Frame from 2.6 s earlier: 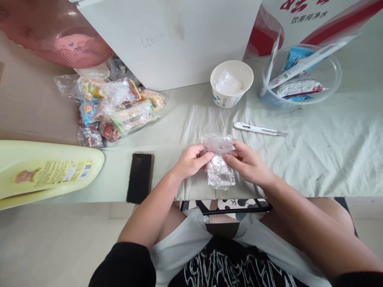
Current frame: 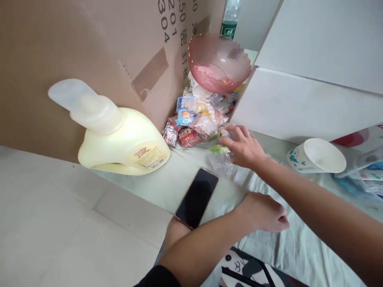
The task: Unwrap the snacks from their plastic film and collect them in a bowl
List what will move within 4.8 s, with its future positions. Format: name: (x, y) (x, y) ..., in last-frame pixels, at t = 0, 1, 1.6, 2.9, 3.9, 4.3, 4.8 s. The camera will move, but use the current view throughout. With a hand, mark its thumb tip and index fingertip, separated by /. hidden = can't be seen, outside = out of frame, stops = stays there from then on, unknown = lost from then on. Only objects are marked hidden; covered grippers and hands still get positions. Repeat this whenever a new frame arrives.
green-edged cracker packs: (220, 147) (278, 184) (297, 204) (280, 186) (296, 218) (302, 218) (273, 199)
large clear plastic film: (220, 156) (269, 197) (298, 208) (282, 188) (300, 215) (305, 216) (280, 212)
white utility knife: (335, 202) (335, 202) (335, 202) (332, 199) outside outside outside
left hand: (284, 222)/(274, 225) (293, 178)/(276, 177) (295, 201)/(293, 199) (283, 190)/(281, 189) (296, 212)/(283, 198) (308, 211)/(285, 192) (267, 166)/(266, 171)
right hand: (228, 152)/(219, 142) (317, 227)/(331, 204) (292, 219)/(287, 219) (331, 204)/(326, 198) outside (337, 213)/(334, 198) (327, 257)/(333, 267)

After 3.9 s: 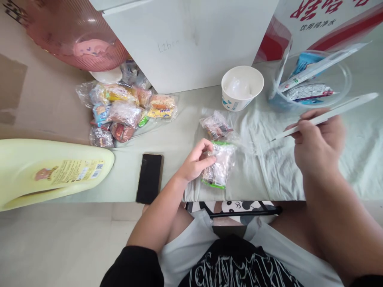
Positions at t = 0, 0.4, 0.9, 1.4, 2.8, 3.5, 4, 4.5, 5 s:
green-edged cracker packs: (218, 165) (223, 162) (207, 156) (208, 159) (220, 147) (244, 145) (303, 70) (303, 70) (320, 65)
large clear plastic film: (221, 161) (224, 160) (212, 164) (216, 174) (222, 172) (210, 160) (222, 155) (220, 156) (224, 156)
white utility knife: (326, 116) (276, 136) stops
left hand: (217, 160)/(210, 152) (221, 155)/(212, 145) (187, 130)/(194, 134) (196, 134)/(204, 141) (214, 143)/(218, 143) (186, 137)/(197, 148) (193, 133)/(198, 146) (194, 134)/(198, 147) (197, 133)/(200, 147)
right hand: (292, 120)/(298, 118) (253, 143)/(253, 130) (235, 187)/(239, 193) (215, 172)/(219, 154) (233, 155)/(230, 155) (242, 150)/(241, 135) (350, 94)/(358, 75) (274, 114)/(274, 100) (291, 105)/(302, 81)

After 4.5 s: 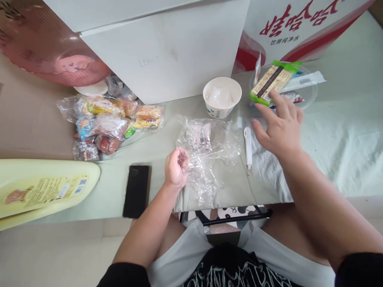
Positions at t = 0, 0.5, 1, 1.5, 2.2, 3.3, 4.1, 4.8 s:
green-edged cracker packs: (274, 83) (285, 79) (278, 88) stops
large clear plastic film: (205, 165) (209, 165) (208, 165) (197, 194) (213, 158) (206, 159) (208, 163) (217, 161)
left hand: (179, 145)/(184, 157) (182, 144)/(186, 157) (183, 145)/(187, 157) (192, 164)/(184, 182) (192, 179)/(188, 138) (166, 148)/(168, 140) (171, 144)/(170, 152) (186, 163)/(194, 152)
right hand: (254, 122)/(252, 110) (268, 114)/(274, 92) (277, 113)/(288, 97) (218, 171)/(215, 139) (243, 137)/(248, 146) (253, 137)/(257, 132) (242, 144)/(242, 141) (245, 142)/(246, 138)

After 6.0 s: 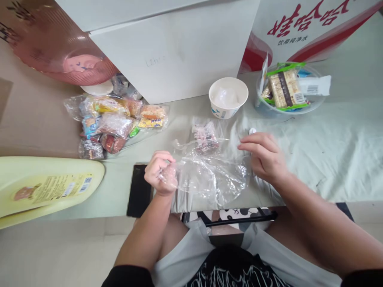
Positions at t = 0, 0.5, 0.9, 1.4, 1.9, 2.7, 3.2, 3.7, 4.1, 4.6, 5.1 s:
large clear plastic film: (211, 171) (194, 178) (205, 177) (207, 180) (214, 163) (222, 157) (209, 168) (217, 187) (216, 164) (214, 157) (214, 153)
left hand: (173, 163)/(167, 176) (159, 157)/(159, 165) (177, 160)/(175, 173) (179, 175)/(167, 184) (182, 167)/(181, 158) (188, 153)/(173, 140) (195, 168)/(187, 149) (198, 164)/(191, 150) (198, 167)/(192, 149) (209, 169)/(211, 161) (205, 168)/(207, 163)
right hand: (255, 150)/(238, 150) (222, 176)/(214, 166) (217, 178)/(211, 177) (227, 196)/(226, 194) (245, 154)/(250, 146) (248, 148)/(258, 133) (229, 165)/(224, 143) (224, 181)/(211, 160) (230, 159)/(228, 138) (230, 161)/(226, 147) (238, 163)/(228, 168)

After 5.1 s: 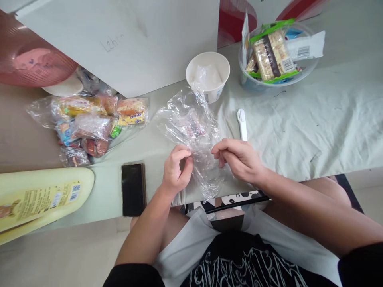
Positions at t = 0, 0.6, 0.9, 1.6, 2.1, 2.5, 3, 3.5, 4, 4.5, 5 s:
large clear plastic film: (196, 143) (193, 149) (197, 155) (201, 155) (198, 154) (204, 179) (205, 184) (202, 167) (203, 157) (198, 157) (198, 162)
left hand: (191, 160)/(190, 156) (187, 154)/(191, 147) (184, 156)/(188, 162) (192, 157)/(198, 146) (184, 154)/(188, 154) (183, 174)/(187, 180) (181, 164)/(186, 174) (186, 158)/(180, 160) (185, 156)/(191, 142) (190, 157)/(185, 139) (195, 152)/(191, 156)
right hand: (223, 151)/(212, 158) (214, 155)/(203, 159) (216, 155)/(202, 161) (207, 159)/(200, 139) (209, 153)/(211, 154) (215, 157)/(215, 166) (209, 148)/(215, 161) (201, 166)/(207, 160) (212, 148)/(221, 153) (205, 161)/(206, 157) (206, 164)/(205, 162)

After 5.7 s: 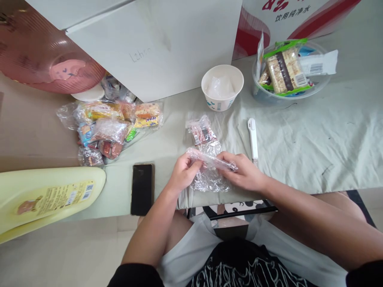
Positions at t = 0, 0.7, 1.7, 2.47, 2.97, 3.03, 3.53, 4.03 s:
large clear plastic film: (210, 167) (210, 168) (209, 196) (216, 167) (212, 180) (214, 181) (202, 93) hidden
left hand: (208, 158)/(204, 163) (207, 160)/(204, 163) (198, 166)/(198, 179) (215, 168)/(215, 162) (201, 163)/(202, 176) (206, 166)/(204, 176) (212, 97)/(198, 82) unknown
right hand: (219, 169)/(218, 169) (220, 170)/(218, 169) (226, 163)/(218, 159) (215, 166)/(220, 168) (226, 169)/(226, 177) (224, 171)/(232, 179) (247, 137)/(249, 136) (252, 136)/(249, 136)

